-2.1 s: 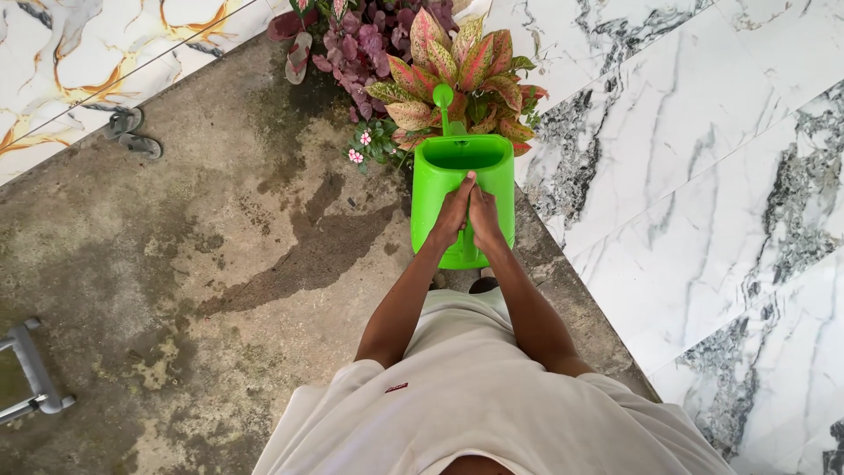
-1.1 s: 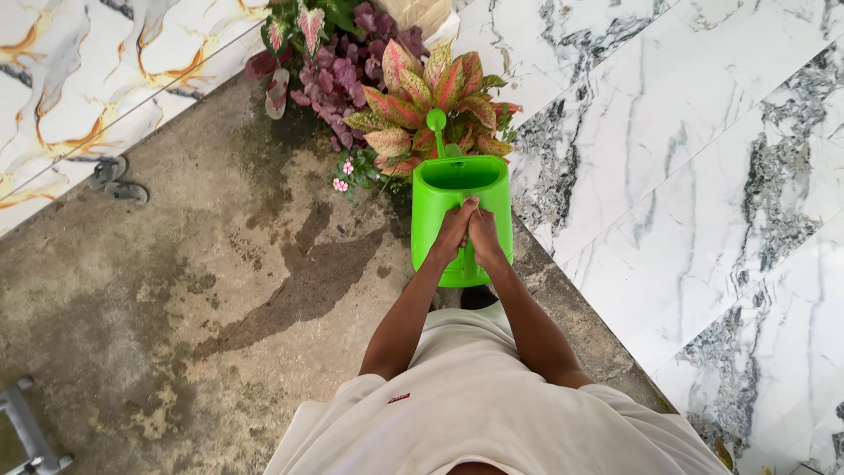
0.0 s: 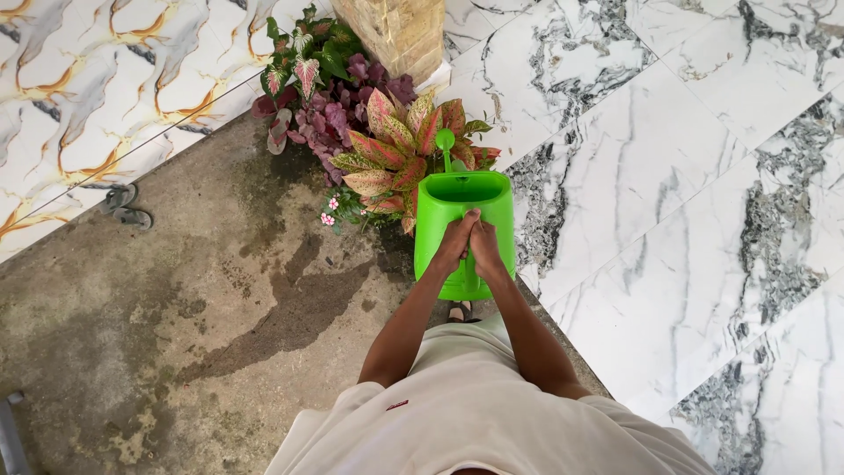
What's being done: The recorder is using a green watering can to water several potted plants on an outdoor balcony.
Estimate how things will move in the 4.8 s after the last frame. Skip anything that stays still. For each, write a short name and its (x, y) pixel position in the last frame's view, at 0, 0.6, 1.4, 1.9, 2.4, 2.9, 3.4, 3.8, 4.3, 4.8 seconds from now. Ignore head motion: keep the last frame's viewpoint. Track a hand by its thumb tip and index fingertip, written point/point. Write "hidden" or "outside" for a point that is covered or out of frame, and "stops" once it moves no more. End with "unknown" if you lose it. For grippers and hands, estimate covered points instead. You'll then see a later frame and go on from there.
green plastic watering can: (464, 224) (480, 223) (404, 216) (362, 214) (375, 228) (407, 215) (433, 222) (457, 219) (460, 216) (448, 222)
left hand: (477, 208)/(477, 232) (491, 210)/(493, 233) (411, 204)/(418, 226) (365, 204)/(372, 230) (380, 220)/(375, 245) (414, 212)/(410, 235) (440, 217)/(438, 241) (462, 213)/(460, 237) (467, 210)/(461, 236) (457, 214)/(458, 239)
right hand: (472, 214)/(459, 228) (486, 214)/(476, 230) (410, 206)/(399, 222) (367, 208)/(357, 218) (380, 225)/(369, 235) (415, 216)/(403, 224) (439, 220)/(426, 232) (464, 217)/(449, 227) (469, 215)/(455, 223) (460, 217)/(444, 229)

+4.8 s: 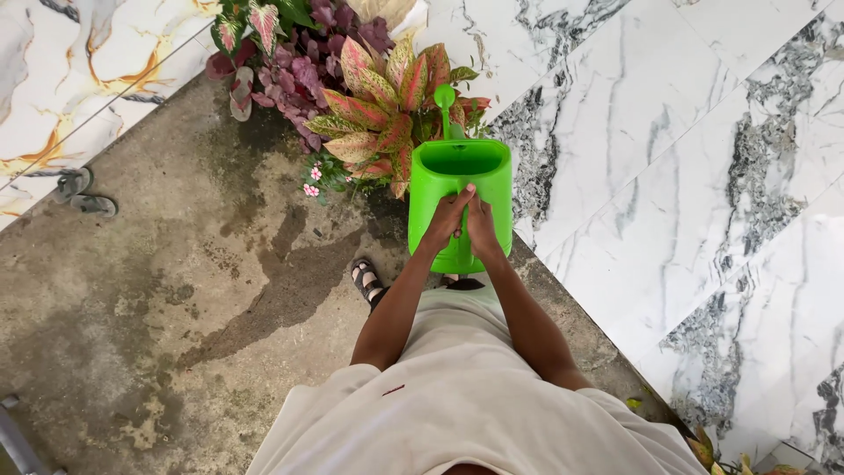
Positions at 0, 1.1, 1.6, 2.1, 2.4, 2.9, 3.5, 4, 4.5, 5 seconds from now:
green plastic watering can: (460, 194) (405, 181) (399, 187) (444, 190) (451, 195) (413, 187) (365, 200) (399, 203) (457, 227) (465, 218)
left hand: (471, 186)/(472, 212) (413, 171)/(421, 198) (405, 176)/(413, 204) (450, 180)/(452, 207) (459, 185)/(455, 213) (418, 183)/(426, 207) (371, 195)/(375, 219) (406, 198)/(412, 221) (465, 218)/(470, 240) (472, 211)/(479, 232)
right hand: (473, 188)/(455, 201) (418, 171)/(404, 186) (407, 178)/(397, 201) (451, 184)/(437, 202) (460, 188)/(445, 204) (420, 185)/(408, 204) (370, 199)/(359, 212) (407, 203)/(395, 215) (466, 222)/(453, 235) (476, 213)/(464, 233)

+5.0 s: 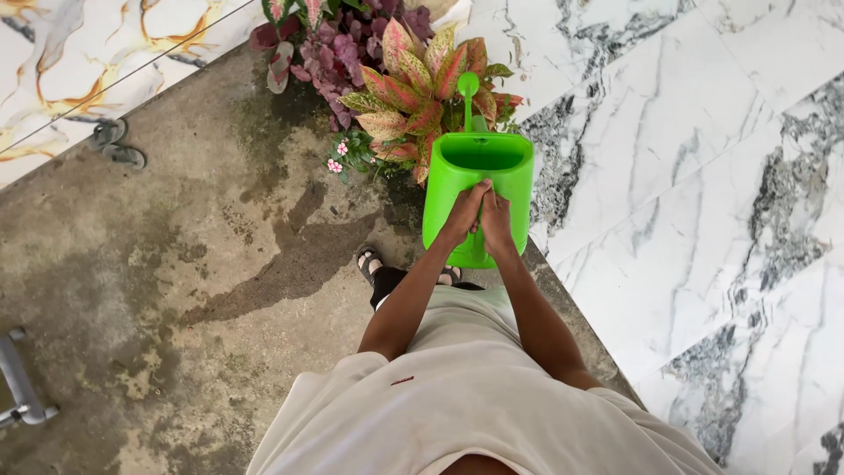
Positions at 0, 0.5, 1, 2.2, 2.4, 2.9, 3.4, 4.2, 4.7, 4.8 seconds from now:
green plastic watering can: (477, 187) (434, 189) (396, 167) (211, 132) (208, 97) outside outside outside outside outside
left hand: (486, 180)/(490, 204) (440, 176)/(445, 209) (397, 159)/(408, 182) (207, 117)/(244, 146) (208, 81)/(237, 112) outside/(246, 23) outside outside outside outside/(147, 15)
right hand: (489, 183)/(475, 202) (443, 180)/(433, 196) (402, 164)/(395, 183) (210, 121)/(214, 146) (202, 87)/(212, 112) outside/(219, 14) outside outside outside outside/(140, 7)

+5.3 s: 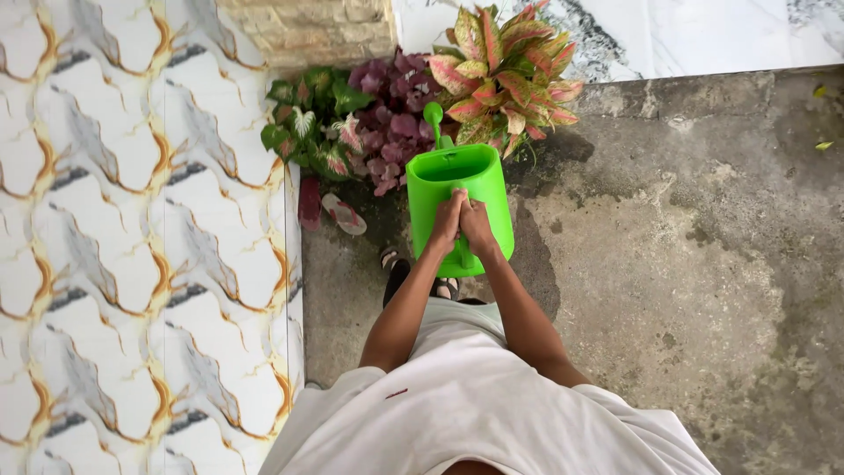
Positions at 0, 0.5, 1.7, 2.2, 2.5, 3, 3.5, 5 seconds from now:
green plastic watering can: (458, 199) (429, 164) (375, 128) (425, 104) (414, 103) (317, 120) (261, 167) (475, 319)
left hand: (463, 189)/(466, 209) (433, 154)/(437, 172) (378, 115)/(384, 134) (428, 88)/(440, 107) (414, 84)/(422, 109) (310, 102)/(325, 122) (263, 153)/(277, 171) (463, 327)/(465, 346)
right hand: (460, 191)/(450, 208) (431, 154)/(423, 171) (379, 119)/(374, 137) (427, 89)/(419, 109) (416, 89)/(411, 110) (315, 106)/(316, 128) (263, 156)/(261, 168) (462, 333)/(449, 328)

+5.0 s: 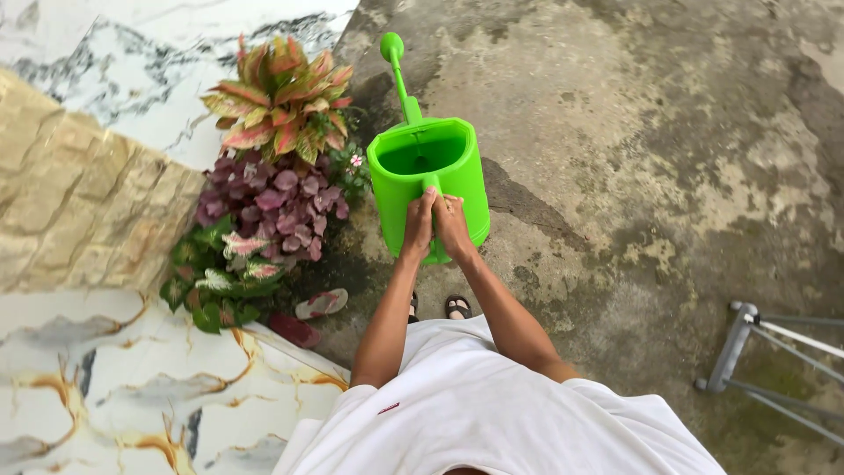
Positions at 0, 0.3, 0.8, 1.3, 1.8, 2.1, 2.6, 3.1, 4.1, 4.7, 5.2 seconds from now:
green plastic watering can: (429, 178) (441, 175) (472, 198) (567, 237) (699, 299) (737, 333) (700, 301) (680, 213) outside outside outside
left hand: (429, 189)/(449, 201) (443, 182)/(462, 201) (475, 206)/(482, 232) (573, 244)/(572, 272) (703, 308)/(688, 334) (735, 338)/(717, 366) (700, 305)/(686, 333) (682, 224)/(659, 251) outside outside outside
right hand: (434, 193)/(429, 208) (449, 186)/(437, 201) (477, 211)/(459, 225) (575, 250)/(544, 254) (703, 315)/(667, 315) (739, 347)/(698, 343) (702, 313)/(668, 314) (683, 231)/(649, 230) outside outside outside

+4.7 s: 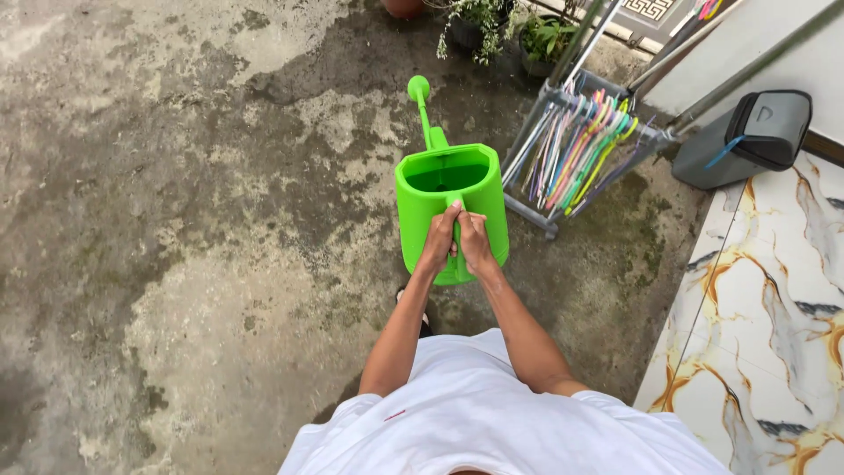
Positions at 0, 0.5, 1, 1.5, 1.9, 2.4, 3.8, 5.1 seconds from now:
green plastic watering can: (451, 202) (403, 117) (414, 21) outside outside outside outside outside
left hand: (455, 201)/(476, 220) (408, 117)/(430, 139) (422, 18)/(434, 46) outside outside outside outside outside
right hand: (460, 205)/(447, 226) (414, 123)/(401, 146) (427, 19)/(416, 42) outside outside outside outside outside

